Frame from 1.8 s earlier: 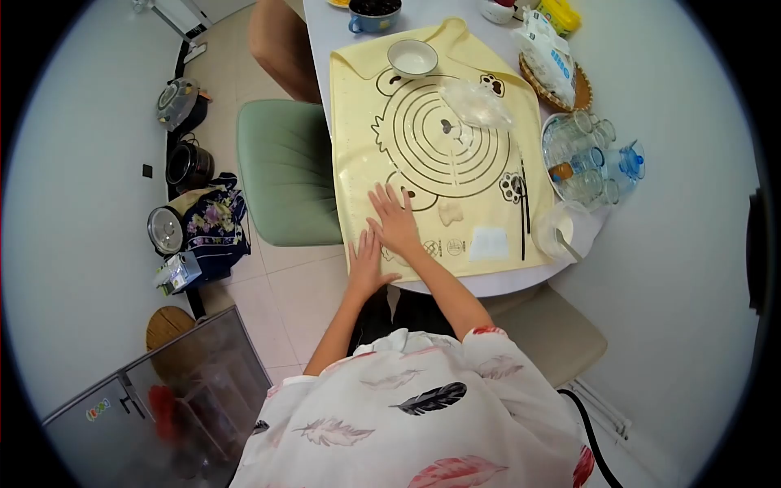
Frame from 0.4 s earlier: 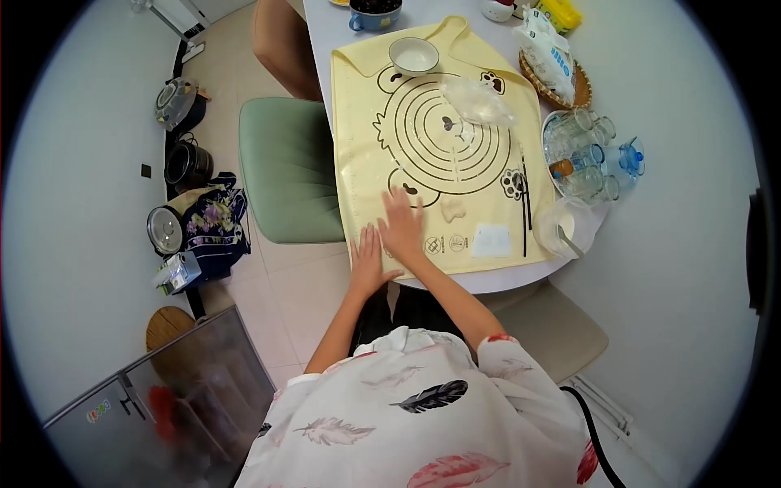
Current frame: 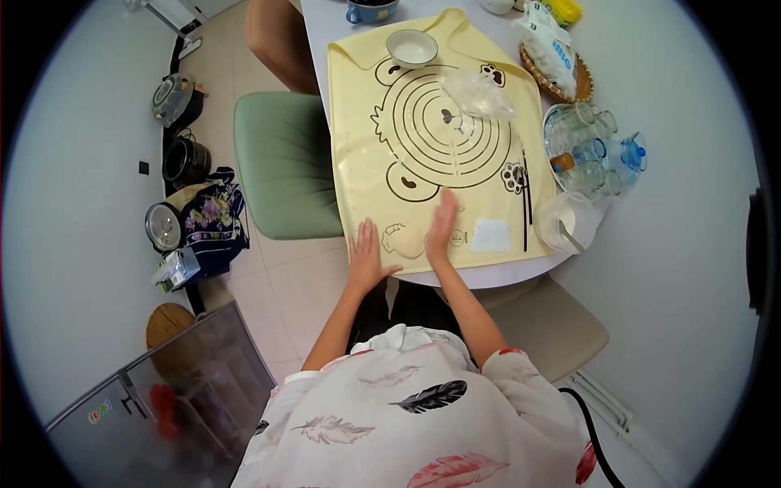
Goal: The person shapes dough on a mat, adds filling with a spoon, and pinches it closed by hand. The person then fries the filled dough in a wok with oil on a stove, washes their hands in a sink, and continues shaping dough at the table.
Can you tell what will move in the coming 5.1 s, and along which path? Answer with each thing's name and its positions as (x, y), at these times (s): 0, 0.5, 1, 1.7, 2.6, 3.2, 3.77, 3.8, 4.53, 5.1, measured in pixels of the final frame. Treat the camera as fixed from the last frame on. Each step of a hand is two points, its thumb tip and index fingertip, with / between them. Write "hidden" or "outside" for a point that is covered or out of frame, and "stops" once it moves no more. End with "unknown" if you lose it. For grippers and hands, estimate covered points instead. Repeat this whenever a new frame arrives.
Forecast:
round flattened dough patty: (408, 243) (408, 243) (408, 243) (407, 243) hidden hidden (401, 257) (401, 258) (410, 276) (406, 270)
right hand: (429, 209)/(441, 190) (400, 191)/(415, 170) (379, 194)/(393, 171) (383, 222)/(394, 194) (406, 246)/(407, 228) (405, 253)/(404, 236) (411, 268)/(409, 248) (410, 269)/(408, 250) (429, 250)/(415, 250) (424, 266)/(420, 245)

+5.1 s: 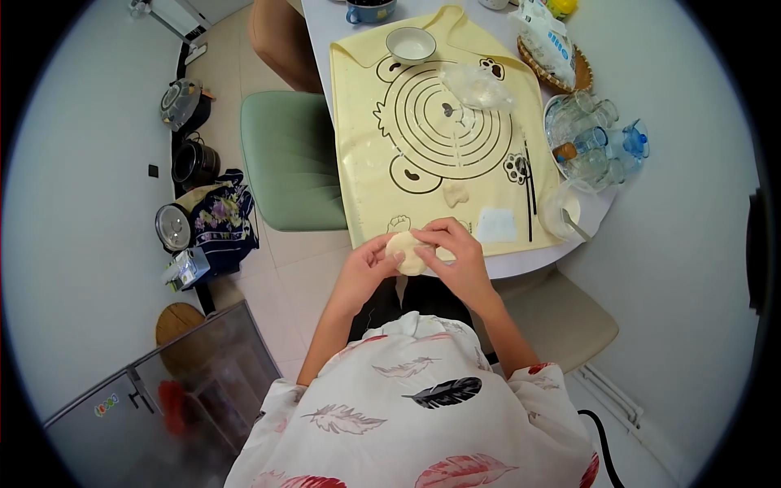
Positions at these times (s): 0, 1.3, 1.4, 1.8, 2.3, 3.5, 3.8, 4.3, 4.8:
round flattened dough patty: (406, 254) (395, 476) (366, 486) outside outside outside outside outside outside
left hand: (399, 253)/(404, 238) (423, 447)/(445, 439) (401, 465)/(411, 465) outside outside outside outside outside outside
right hand: (424, 249)/(419, 228) outside/(451, 484) (383, 474)/outside outside outside outside outside outside outside

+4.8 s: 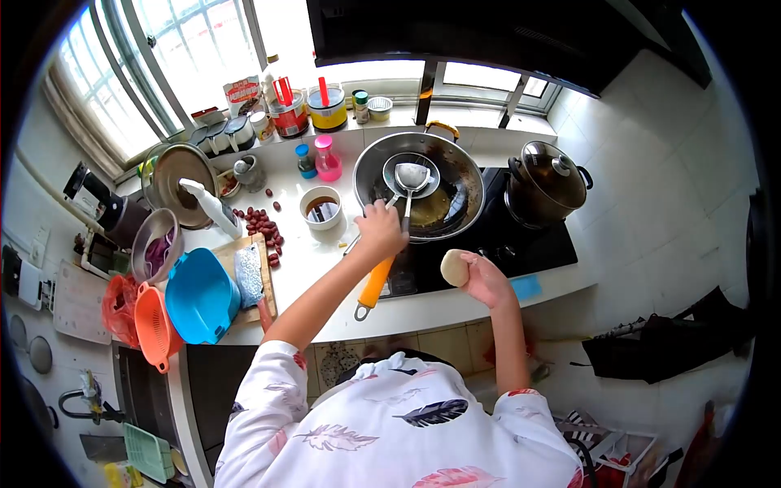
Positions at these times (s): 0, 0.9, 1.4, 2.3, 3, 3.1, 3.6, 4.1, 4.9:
round flattened dough patty: (455, 267) (451, 217) (449, 192) (422, 193) (427, 199) (429, 201) (448, 201) (451, 207) (429, 203)
wire mesh strainer with metal handle: (408, 179) (390, 173) (367, 158) (306, 210) (312, 209) stops
metal spatula with black handle: (410, 185) (401, 160) (376, 227) (354, 248) (354, 248) (354, 248) (340, 243) (351, 184) (391, 172)
left hand: (408, 240)/(384, 219) (356, 236)/(343, 241) (346, 217)/(334, 229) (306, 274)/(302, 286) (294, 277)/(285, 266) (304, 282)/(295, 270) (307, 298)/(301, 292) (312, 266)/(306, 262) (352, 256)/(345, 249)

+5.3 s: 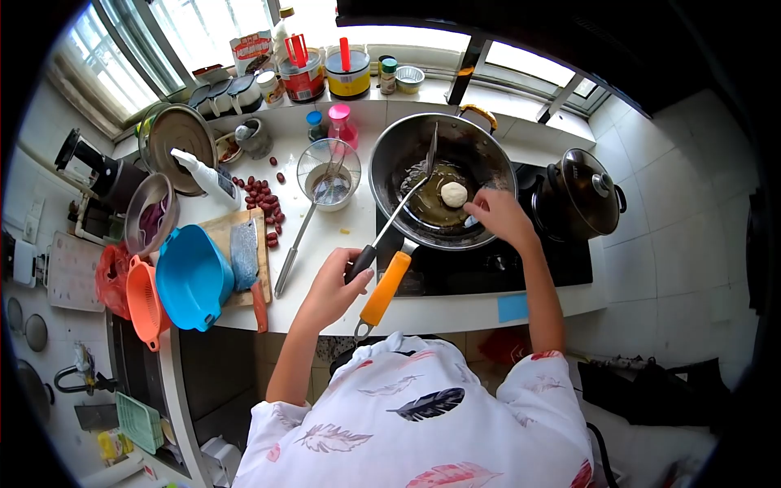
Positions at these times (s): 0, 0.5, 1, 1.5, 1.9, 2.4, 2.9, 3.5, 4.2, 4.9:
metal spatula with black handle: (428, 171) (437, 163) (467, 155) (481, 173) (443, 187) (427, 171) (453, 165) (425, 151) (417, 144) (417, 148)
left hand: (373, 273)/(365, 258) (437, 269)/(425, 257) (389, 281)/(384, 267) (368, 287)/(368, 282) (379, 292)/(380, 286) (381, 294)/(384, 284) (382, 296)/(385, 287) (386, 295)/(391, 286) (370, 292)/(375, 284) (292, 258)/(288, 257)
right hand: (467, 212)/(469, 206) (442, 276)/(421, 267) (526, 225)/(531, 207) (552, 186)/(540, 174) (529, 191)/(512, 178) (519, 183)/(496, 168) (541, 164)/(517, 153) (508, 137)/(484, 130) (507, 121)/(478, 116) (507, 129)/(482, 125)

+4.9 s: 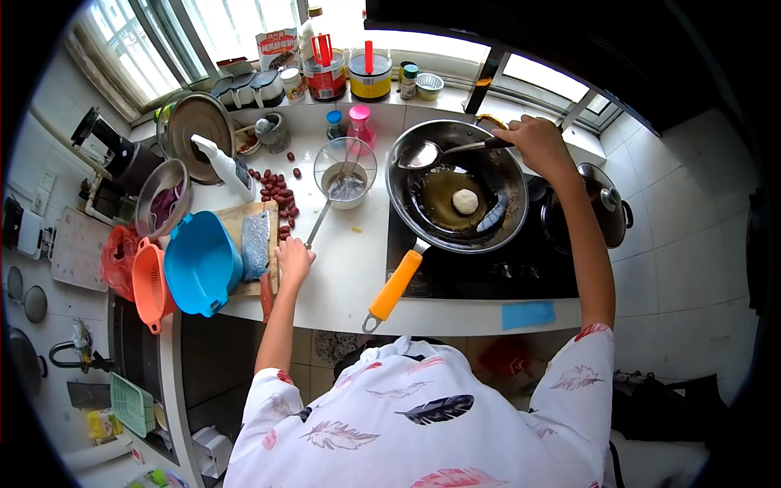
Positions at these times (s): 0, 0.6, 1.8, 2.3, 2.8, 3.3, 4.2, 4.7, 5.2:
wire mesh strainer with metal handle: (336, 187) (352, 169) (357, 181) (356, 182) (355, 186) (340, 196) (331, 192) stops
metal spatula with black handle: (433, 152) (431, 147) (439, 173) (417, 146) (402, 143) (475, 210) (491, 219) (468, 218) (444, 182)
left hand: (304, 252)/(299, 250) (313, 221)/(299, 219) (309, 222)/(293, 217) (309, 225)/(294, 220) (308, 229)/(292, 225) (296, 246)/(281, 239) (296, 248)/(281, 248) stops
right hand: (521, 138)/(498, 133) (520, 126)/(495, 119) (503, 140)/(492, 141) (491, 91)/(465, 91) (472, 85)/(449, 84) (553, 171)/(534, 169) (559, 188)/(543, 189) (537, 171)/(512, 171) (528, 144)/(505, 140)

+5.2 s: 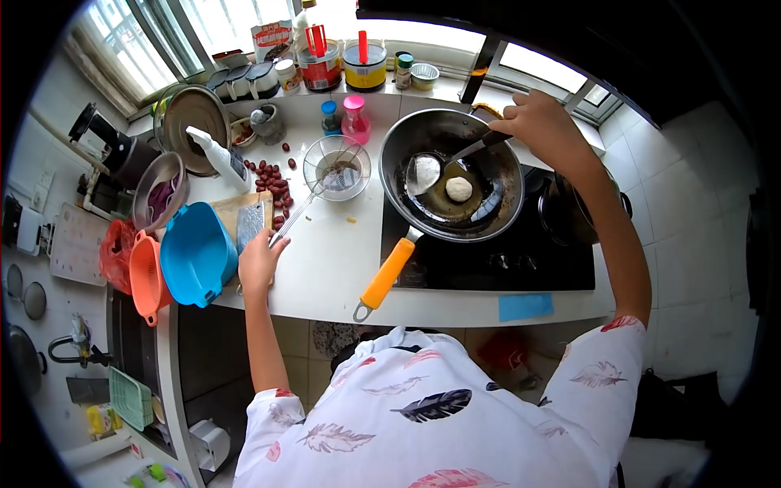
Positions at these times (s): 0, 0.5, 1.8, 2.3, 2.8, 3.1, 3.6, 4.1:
wire mesh strainer with metal handle: (323, 182) (330, 182) (334, 184) (339, 187) (343, 186) stops
metal spatula with black handle: (436, 168) (466, 189) (437, 169) (409, 146) (377, 136) (435, 161) (437, 172) (398, 134)
left hand: (287, 240)/(271, 239) (293, 237)/(277, 235) (294, 238)/(277, 234) (299, 240)/(282, 238) (300, 239)/(285, 239) (301, 240)/(286, 241) stops
right hand: (522, 130)/(498, 126) (520, 151)/(510, 151) (499, 129)/(492, 131) (477, 92)/(455, 91) (473, 87)/(437, 78) (524, 116)/(502, 112) (504, 127)/(483, 127) (481, 74)/(451, 73)

